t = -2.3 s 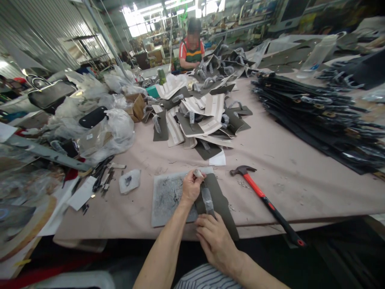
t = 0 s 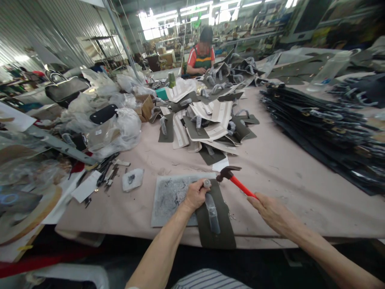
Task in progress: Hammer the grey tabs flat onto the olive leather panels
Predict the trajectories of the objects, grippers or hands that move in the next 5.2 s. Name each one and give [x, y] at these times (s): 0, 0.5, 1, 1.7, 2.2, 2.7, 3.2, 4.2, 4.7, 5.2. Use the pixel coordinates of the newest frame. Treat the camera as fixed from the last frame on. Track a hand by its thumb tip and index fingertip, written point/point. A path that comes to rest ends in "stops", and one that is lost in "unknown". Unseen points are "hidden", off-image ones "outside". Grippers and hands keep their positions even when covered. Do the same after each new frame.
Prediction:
claw hammer with red and black handle: [251, 196] [263, 205] [263, 205] [263, 205] [262, 204] [261, 188] [280, 182] [261, 199] stops
cylindrical metal punch: [206, 185] [204, 182] [195, 167] [202, 175] [206, 177] [209, 181] [210, 182] [197, 171] [192, 182] [190, 180]
olive leather panel with grey tab: [215, 215] [213, 212] [228, 202] [211, 213] [211, 214] [211, 214] [211, 214] [211, 211] [224, 173] hidden
left hand: [208, 188]/[211, 186] [207, 184]/[207, 182] [202, 169]/[199, 165] [207, 177]/[205, 174] [209, 180]/[210, 179] [210, 185]/[214, 183] [210, 185]/[213, 184] [203, 174]/[201, 174] [195, 184]/[196, 184] [196, 181]/[195, 180]
right hand: [250, 197]/[255, 208] [213, 222]/[204, 220] [217, 195]/[221, 194] [219, 192]/[216, 193] [262, 207]/[266, 207] [252, 192]/[254, 201] [252, 193]/[256, 202] [209, 208]/[208, 199] [230, 179]/[232, 173] [199, 176]/[197, 171]

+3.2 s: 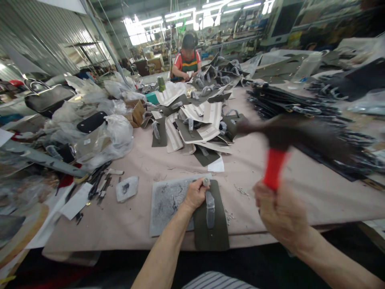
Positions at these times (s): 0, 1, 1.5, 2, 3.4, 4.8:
claw hammer with red and black handle: [272, 178] [257, 195] stops
cylindrical metal punch: [206, 183] [193, 174] [188, 185] [187, 183] [183, 185] [197, 183]
olive leather panel with grey tab: [211, 216] [210, 212] [219, 173] hidden hidden hidden
olive leather panel with grey tab: [215, 148] [215, 148] [215, 148] [215, 148] [215, 221] [213, 219]
olive leather panel with grey tab: [206, 157] [206, 157] [206, 157] [206, 157] [206, 157] [222, 178]
left hand: [207, 186]/[210, 185] [199, 176]/[197, 176] [192, 187]/[193, 186] [193, 184]/[191, 183] [190, 184]/[189, 182] [201, 184]/[201, 183]
right hand: [248, 191]/[252, 200] [208, 210]/[206, 201] [225, 179]/[227, 173] [195, 179]/[193, 173] [219, 202]/[212, 198] [223, 170]/[225, 175]

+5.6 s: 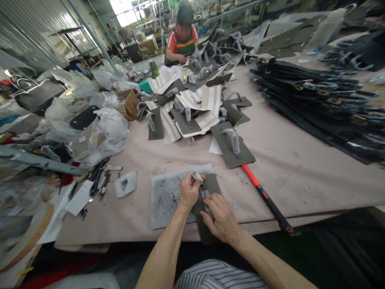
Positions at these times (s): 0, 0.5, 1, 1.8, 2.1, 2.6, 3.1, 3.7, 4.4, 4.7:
claw hammer with red and black handle: [259, 186] [259, 186] [253, 180] [240, 194] [283, 170] [264, 181] [251, 188] [258, 193] stops
cylindrical metal punch: [196, 177] [197, 177] [198, 178] [203, 180] [203, 180] [203, 182] [203, 181] [201, 179] [189, 173] [197, 169]
olive leather panel with grey tab: [209, 208] [209, 209] [213, 213] [213, 213] [213, 213] [213, 213] [213, 213] [211, 211] [211, 200] [212, 204]
left hand: [201, 179]/[201, 177] [202, 178]/[202, 178] [203, 182]/[203, 179] [204, 185]/[207, 182] [204, 185]/[207, 182] [204, 185]/[207, 183] [204, 186]/[207, 182] [205, 181]/[206, 179] [195, 176]/[194, 173] [202, 172]/[202, 169]
right hand: [205, 212]/[202, 204] [205, 211]/[203, 204] [243, 194]/[246, 186] [243, 197]/[253, 203] [257, 187]/[261, 193] [255, 193]/[261, 201] [251, 193]/[256, 202] [213, 212]/[205, 211] [207, 193]/[210, 183] [208, 197]/[208, 187]

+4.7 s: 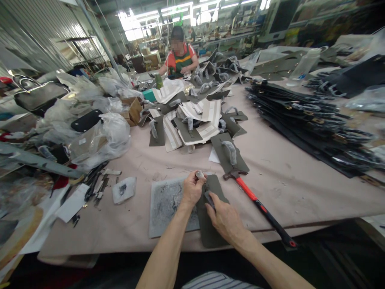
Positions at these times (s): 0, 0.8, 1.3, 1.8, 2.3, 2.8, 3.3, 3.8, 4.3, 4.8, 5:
claw hammer with red and black handle: [256, 200] [250, 201] [248, 182] [273, 163] [247, 190] [242, 186] [258, 205] stops
cylindrical metal punch: [199, 175] [201, 174] [205, 177] [206, 177] [207, 180] [206, 177] [205, 178] [184, 175] [185, 177] stops
olive leather panel with grey tab: [213, 211] [216, 211] [216, 211] [216, 211] [216, 211] [216, 211] [217, 214] [213, 211] [144, 200] hidden hidden
left hand: [204, 178]/[203, 176] [206, 178]/[204, 177] [208, 181]/[209, 179] [207, 183]/[210, 181] [208, 183]/[210, 181] [208, 183]/[210, 181] [209, 183]/[209, 181] [191, 175]/[189, 175] unknown
right hand: [209, 204]/[209, 194] [249, 204]/[251, 205] [244, 188]/[246, 197] [256, 175]/[256, 182] [247, 191]/[252, 201] [242, 191]/[246, 197] [219, 201]/[218, 189] [212, 209]/[214, 198] [162, 185]/[157, 185] [192, 168]/[194, 158] [228, 151]/[234, 141]

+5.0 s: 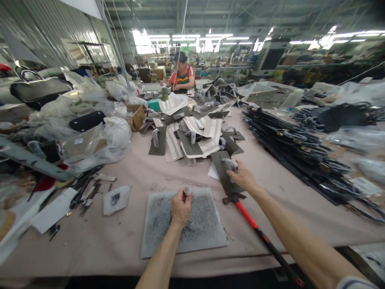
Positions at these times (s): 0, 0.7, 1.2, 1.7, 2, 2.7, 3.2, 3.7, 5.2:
claw hammer with red and black handle: [256, 228] [256, 228] [256, 228] [256, 225] [258, 231] [258, 199] [253, 212] [267, 225] [260, 229]
cylindrical metal punch: [186, 192] [186, 189] [203, 190] [207, 191] [210, 194] [210, 195] [211, 195] [194, 181] [208, 194]
olive leather panel with grey tab: [229, 171] [212, 228] [215, 228] [218, 233] [218, 233] [218, 233] [218, 233] [208, 235] [219, 234]
left hand: [192, 194]/[191, 194] [194, 190]/[190, 187] [208, 193]/[207, 191] [209, 197]/[211, 194] [210, 199]/[213, 197] [211, 200]/[214, 197] [211, 200]/[213, 197] [201, 180]/[197, 181] [210, 199]/[213, 195]
right hand: [230, 168]/[235, 160] [212, 222]/[210, 207] [214, 228]/[212, 211] [253, 223]/[255, 223] [248, 220]/[249, 226] [257, 199]/[259, 208] [247, 214]/[247, 210] [223, 219]/[217, 216] [248, 219]/[251, 223]

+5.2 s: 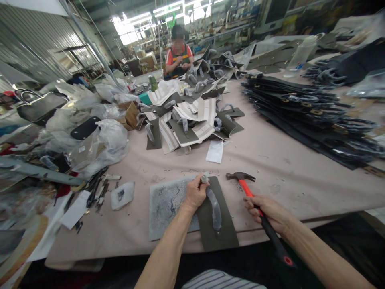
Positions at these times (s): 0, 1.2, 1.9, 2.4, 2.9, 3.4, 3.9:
claw hammer with red and black handle: [256, 206] [246, 191] [249, 196] [251, 201] stops
cylindrical metal punch: [204, 179] [207, 182] [183, 182] stops
olive leather panel with grey tab: [217, 214] [217, 214] [238, 195] [205, 192] hidden hidden hidden
small white paper slip: [215, 151] [215, 151] [215, 151] [215, 151] [215, 151] [213, 151] [215, 165]
left hand: [206, 183]/[208, 180] [207, 185]/[210, 183] [188, 183]/[186, 180] [188, 187]/[189, 185] [187, 185]/[188, 184] stops
right hand: [245, 198]/[248, 201] [241, 192]/[244, 191] [231, 191]/[225, 191] [169, 216]/[174, 200] [178, 174]/[177, 172] [218, 153]/[217, 151] [218, 160]/[217, 160]

